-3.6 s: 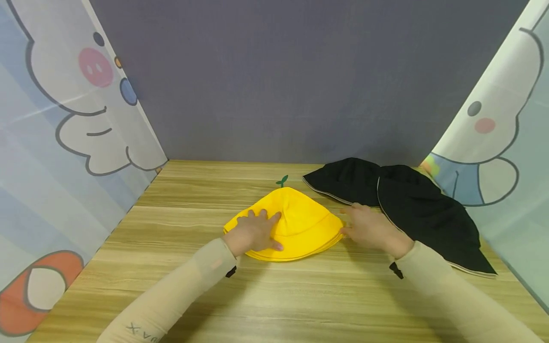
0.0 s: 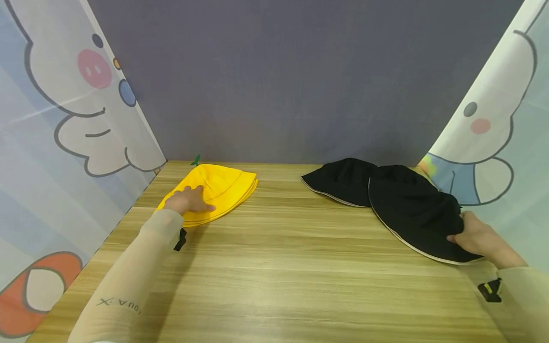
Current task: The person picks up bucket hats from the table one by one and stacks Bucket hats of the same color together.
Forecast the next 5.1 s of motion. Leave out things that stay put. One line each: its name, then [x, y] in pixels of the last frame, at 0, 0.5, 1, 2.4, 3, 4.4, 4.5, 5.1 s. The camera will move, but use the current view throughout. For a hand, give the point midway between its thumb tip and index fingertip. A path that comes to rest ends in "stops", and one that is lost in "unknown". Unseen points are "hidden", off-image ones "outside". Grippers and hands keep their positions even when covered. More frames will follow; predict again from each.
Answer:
black bucket hat with beige trim: hidden hidden [387, 212] [328, 210] [307, 214] [299, 238] stops
left hand: [202, 198] [208, 192] [253, 194] [294, 199] [274, 203] [278, 239] [279, 242] [280, 249]

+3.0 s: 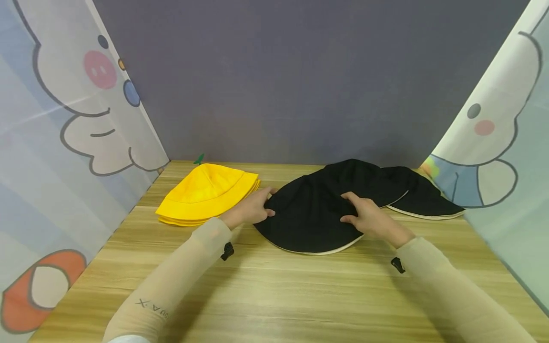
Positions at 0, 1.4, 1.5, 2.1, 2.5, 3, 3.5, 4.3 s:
black bucket hat with beige trim: [309, 214] [301, 239] [301, 240] [300, 242] stops
left hand: [275, 204] [280, 240] [281, 243] [282, 249] stops
right hand: [343, 210] [329, 235] [326, 240] [322, 257] [323, 259] [326, 246] [342, 212] [377, 180]

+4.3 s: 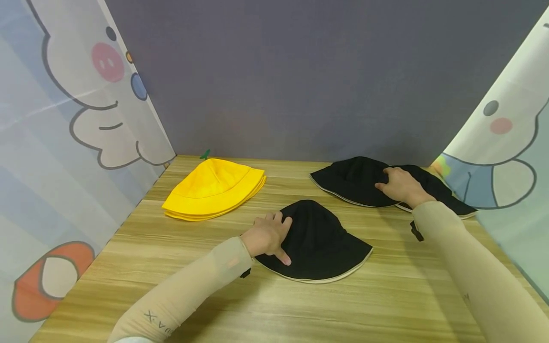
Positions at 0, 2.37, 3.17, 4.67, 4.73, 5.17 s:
black bucket hat with beige trim: [359, 180] hidden [373, 198] [360, 188] [359, 187] [351, 180]
left hand: [288, 249] [288, 247] [300, 212] [318, 179] [318, 176] [306, 170]

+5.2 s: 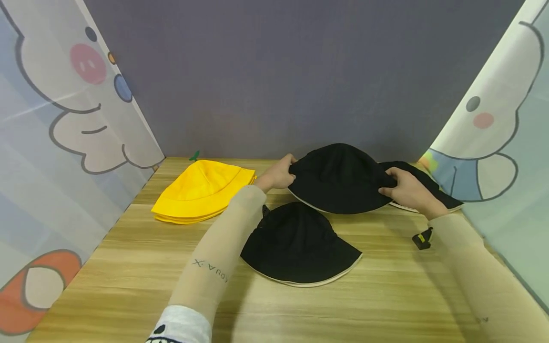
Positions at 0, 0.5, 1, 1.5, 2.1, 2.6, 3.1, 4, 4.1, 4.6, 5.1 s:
black bucket hat with beige trim: [340, 178] [322, 187] [309, 197] [301, 217] [298, 235] [297, 238] [297, 233] [301, 229] stops
left hand: [296, 169] [277, 179] [261, 191] [253, 212] [249, 231] [249, 239] [251, 237] [272, 228] [279, 234] [281, 243] [280, 243]
right hand: [385, 184] [368, 189] [356, 200] [351, 223] [348, 241] [342, 246] [341, 238] [339, 229] [339, 229] [344, 225] [374, 192]

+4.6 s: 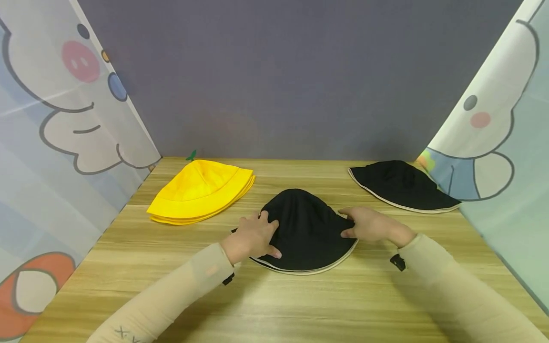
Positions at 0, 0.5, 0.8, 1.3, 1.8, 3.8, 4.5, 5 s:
black bucket hat with beige trim: [401, 186] [401, 186] [401, 186] [401, 186] [401, 186] [382, 199] stops
left hand: [278, 244] [278, 244] [279, 244] [278, 244] [279, 244] [283, 231] [330, 200] [334, 193]
right hand: [341, 225] [372, 192] [401, 182] unknown

